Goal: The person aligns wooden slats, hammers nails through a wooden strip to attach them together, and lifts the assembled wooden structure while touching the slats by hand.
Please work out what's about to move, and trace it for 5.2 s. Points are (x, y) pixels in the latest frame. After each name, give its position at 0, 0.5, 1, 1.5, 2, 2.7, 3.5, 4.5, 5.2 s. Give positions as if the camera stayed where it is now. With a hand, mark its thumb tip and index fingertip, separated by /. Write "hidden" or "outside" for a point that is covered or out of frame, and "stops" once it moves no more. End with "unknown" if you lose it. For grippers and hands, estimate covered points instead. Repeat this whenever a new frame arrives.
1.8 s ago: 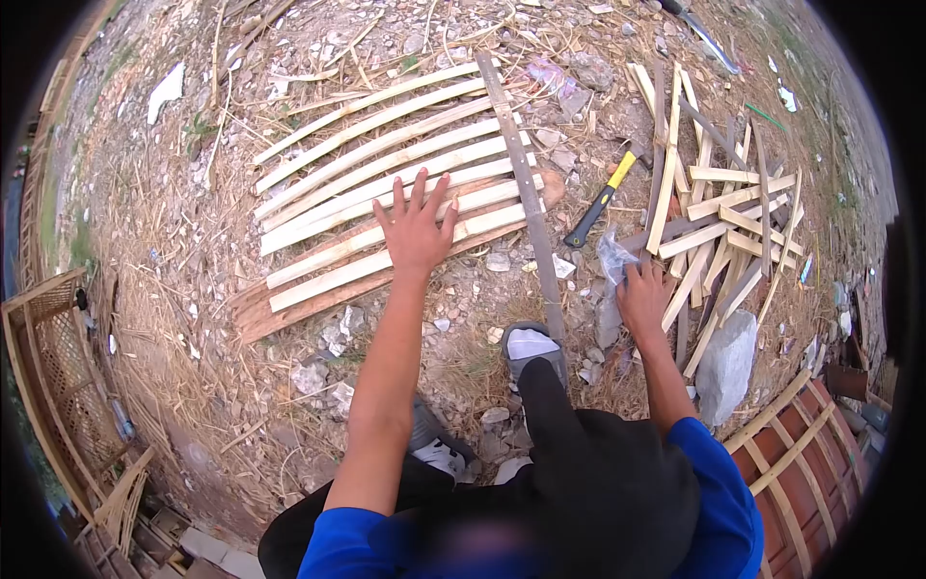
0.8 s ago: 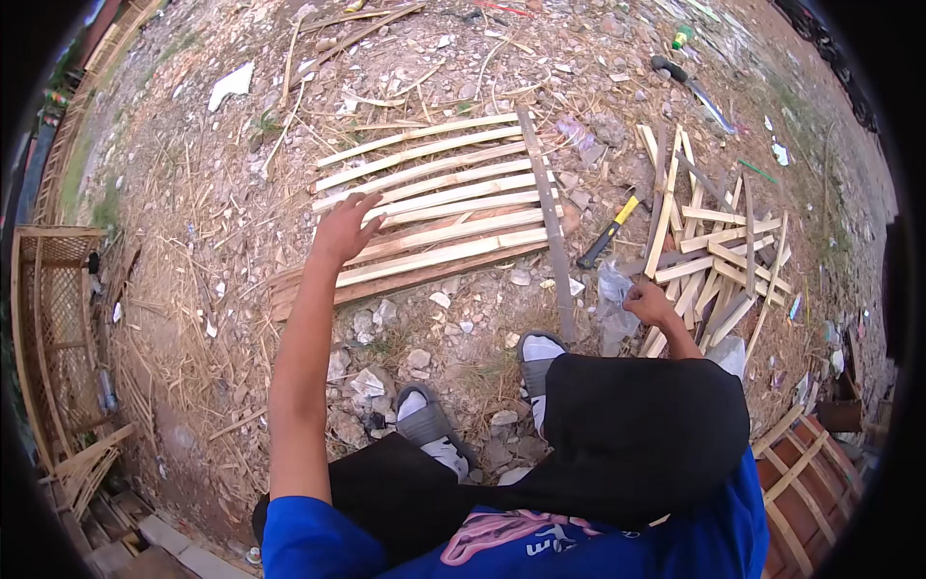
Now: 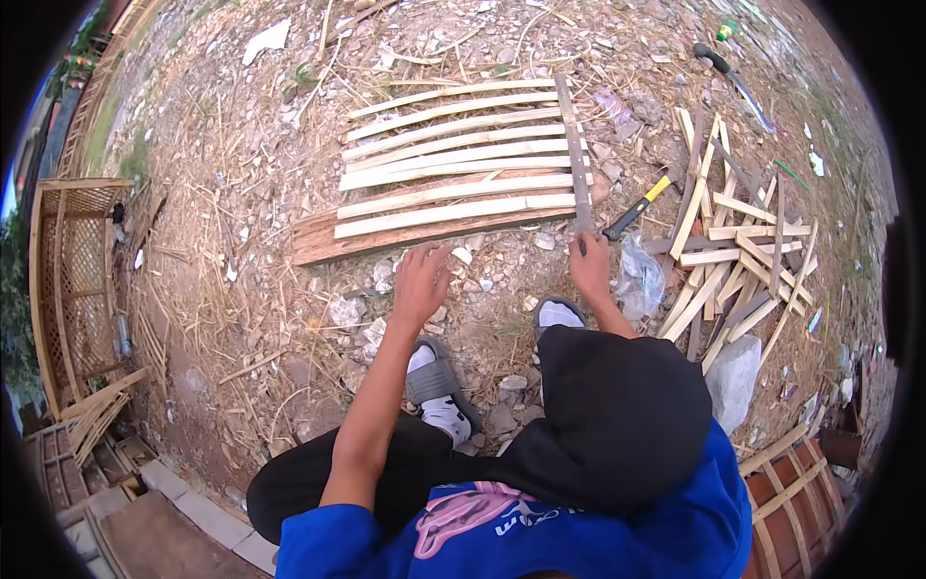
left hand: (446, 269)/(448, 249) (455, 226)/(452, 202) (435, 237)/(434, 215) (447, 225)/(446, 208) (452, 227)/(452, 209) (454, 225)/(452, 208) (457, 224)/(456, 207) (456, 226)/(455, 207) (527, 229)/(530, 215)
right hand: (572, 240)/(578, 241) (572, 240)/(578, 238) (558, 237)/(562, 237) (566, 232)/(570, 233) (573, 234)/(578, 235) (572, 235)/(578, 237) (573, 234)/(578, 235) (573, 233)/(578, 235) (592, 195)/(595, 194)

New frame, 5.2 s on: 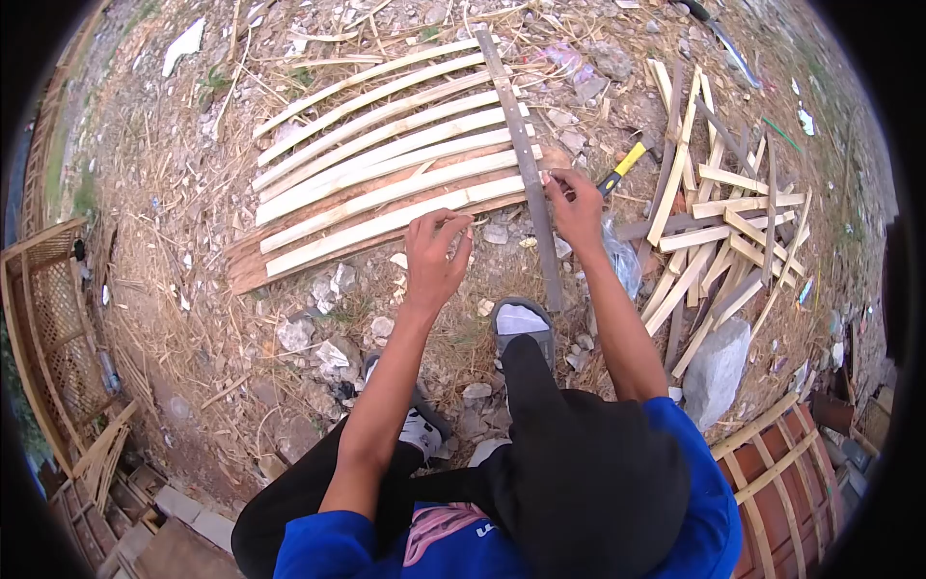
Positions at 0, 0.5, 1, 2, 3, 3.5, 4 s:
wooden slat panel with dark cross strip: (396, 149) (397, 145) (410, 137) (410, 135) (400, 135) stops
yellow and black claw hammer: (619, 172) (619, 172) (619, 172) (619, 172) (630, 197) (587, 227) (579, 224)
left hand: (466, 236)/(468, 219) (517, 189)/(517, 174) (542, 180)/(539, 170) (532, 182)/(534, 171) (533, 182)/(538, 173) (533, 180)/(535, 171) (533, 179)/(526, 149)
right hand: (547, 181)/(551, 177) (537, 180)/(539, 174) (543, 183)/(543, 171) (592, 203)/(607, 194) (617, 239)/(615, 235) (582, 272)/(588, 275) (578, 270)/(586, 273)

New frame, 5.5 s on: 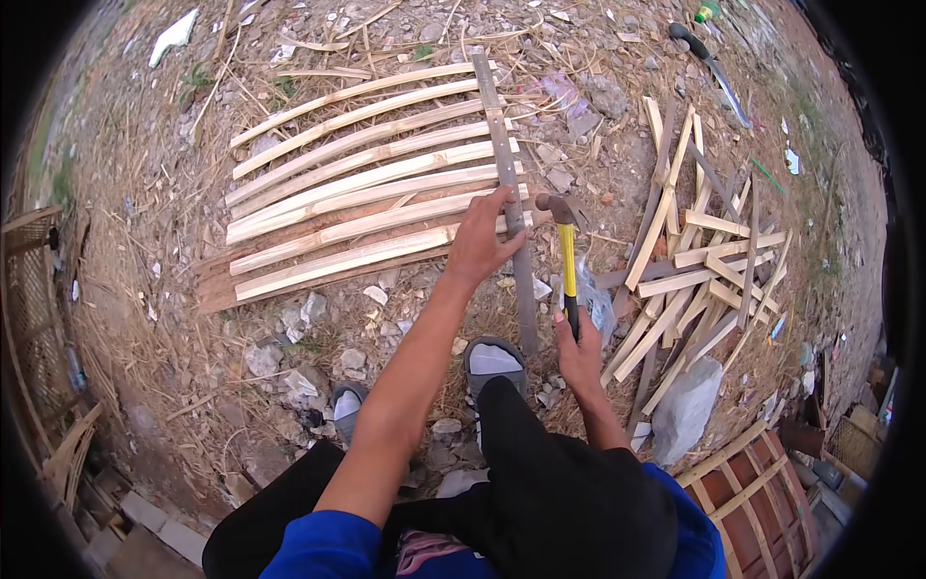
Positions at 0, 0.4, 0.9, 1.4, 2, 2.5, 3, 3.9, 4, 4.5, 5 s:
yellow and black claw hammer: (569, 266) (554, 270) (594, 245) (556, 237) (557, 235) (568, 247) (557, 271) (550, 271) (552, 271) (545, 283) (577, 217)
left hand: (518, 231)/(508, 187) (486, 224)/(491, 182) (485, 212)/(485, 174) (480, 201)/(480, 174) (446, 201)/(446, 168) (438, 201)/(437, 169) (440, 201)/(414, 176) (439, 200)/(411, 175) (445, 200)/(412, 175) (452, 203)/(417, 175) (453, 204)/(423, 173)
right hand: (557, 314)/(564, 326) (555, 319)/(560, 319) (580, 309)/(577, 311) (522, 286)/(547, 290) (522, 287)/(547, 289) (556, 293)/(562, 297) (552, 318)/(556, 319) (548, 319)/(553, 322) (549, 319)/(553, 324) (543, 325)/(548, 329) (572, 264)/(586, 252)

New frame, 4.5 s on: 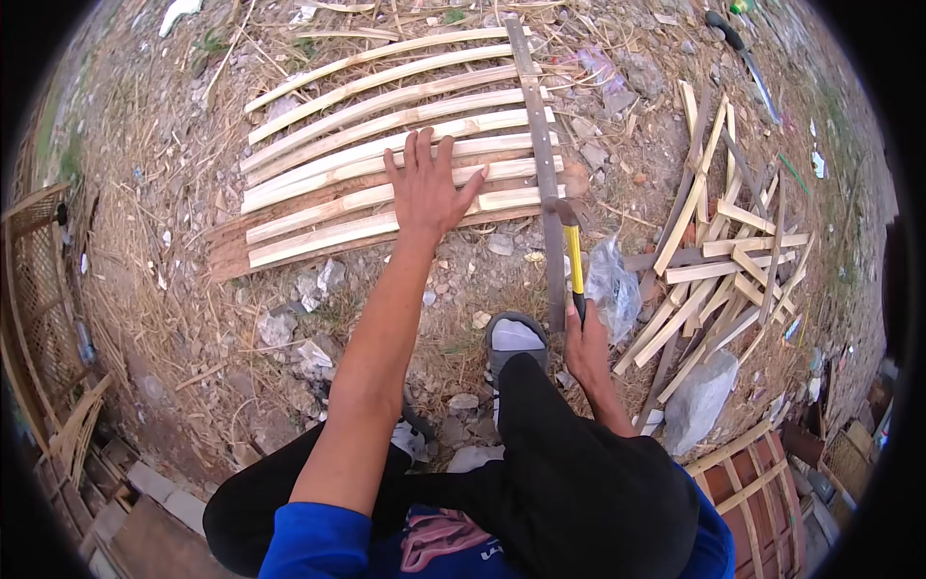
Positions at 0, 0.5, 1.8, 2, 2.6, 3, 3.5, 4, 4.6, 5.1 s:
wooden slat panel with dark cross strip: (402, 130) (403, 131) (399, 136) (399, 134) (408, 141) (377, 122) stops
yellow and black claw hammer: (574, 261) (609, 195) (601, 187) stops
clear plastic bag of nails: (613, 289) (613, 289) (613, 289) (613, 289) (613, 289) (613, 289) (613, 289) (607, 250) (727, 341) outside
left hand: (483, 171)/(447, 140) (485, 173)/(454, 139) (521, 181)/(521, 175) (516, 182)/(519, 180) (540, 259)/(538, 252) (543, 349)/(540, 339) (477, 387)/(475, 356) (439, 380)/(437, 358) (409, 466)/(409, 439) outside/(220, 512)
right hand: (571, 304)/(575, 308) (604, 244)/(618, 233) (545, 230)/(557, 215) (544, 231)/(557, 214) (538, 297)/(546, 274) (541, 377)/(543, 356) (595, 316)/(596, 306) (609, 276)/(610, 278) (743, 336)/(748, 322) outside

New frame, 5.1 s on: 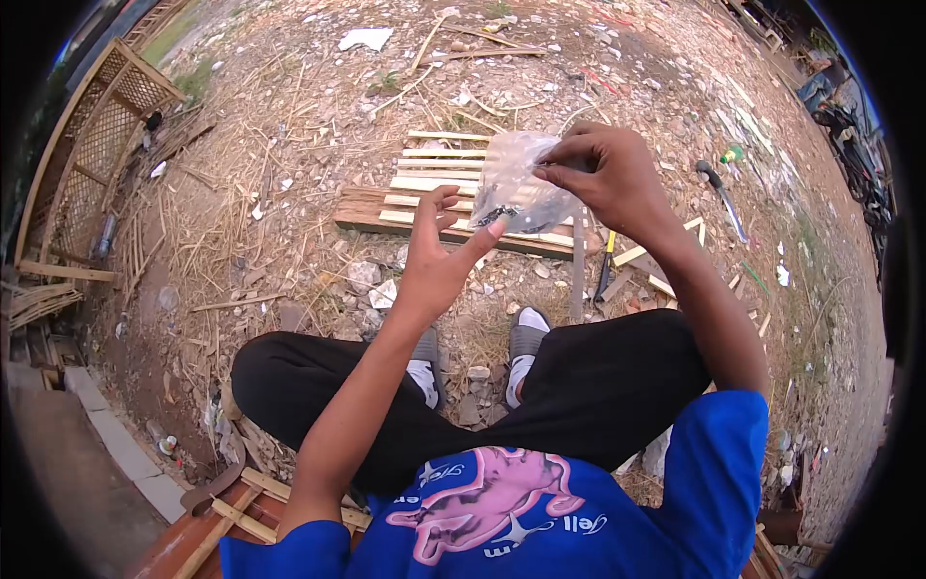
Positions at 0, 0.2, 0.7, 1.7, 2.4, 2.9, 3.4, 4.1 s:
clear plastic bag of nails: (521, 185) (481, 231) (480, 260) (472, 259) (438, 283) (412, 253) (391, 232) (389, 238)
left hand: (499, 226)/(453, 193) (446, 235)/(452, 236) (444, 245)/(452, 240) (430, 235)/(442, 239) (416, 264)/(425, 269) (375, 239)/(393, 236) (351, 223)/(367, 218) (349, 231)/(359, 231)
right hand: (545, 173)/(543, 158) (500, 202)/(503, 191) (507, 245)/(508, 238) (508, 232)/(492, 235) (460, 280)/(455, 282) (471, 262)/(472, 263) (465, 319)/(470, 316) (484, 290)/(482, 290)

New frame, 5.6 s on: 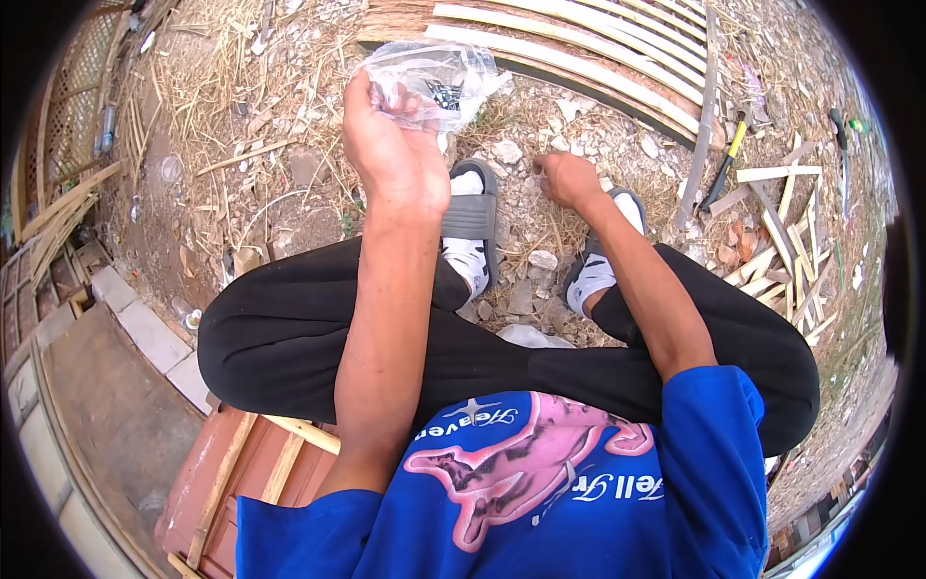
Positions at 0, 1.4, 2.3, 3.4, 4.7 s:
clear plastic bag of nails: (434, 84) (440, 90) (442, 87) (439, 84) (345, 104)
left hand: (362, 74)/(384, 71) (365, 76)/(388, 76) (371, 73)/(390, 73) (367, 79)/(386, 76) (301, 103)/(316, 101)
right hand: (548, 178)/(539, 169) (536, 175)/(541, 180) (538, 177)/(541, 173) (512, 138)/(527, 132) (708, 88)/(703, 79)

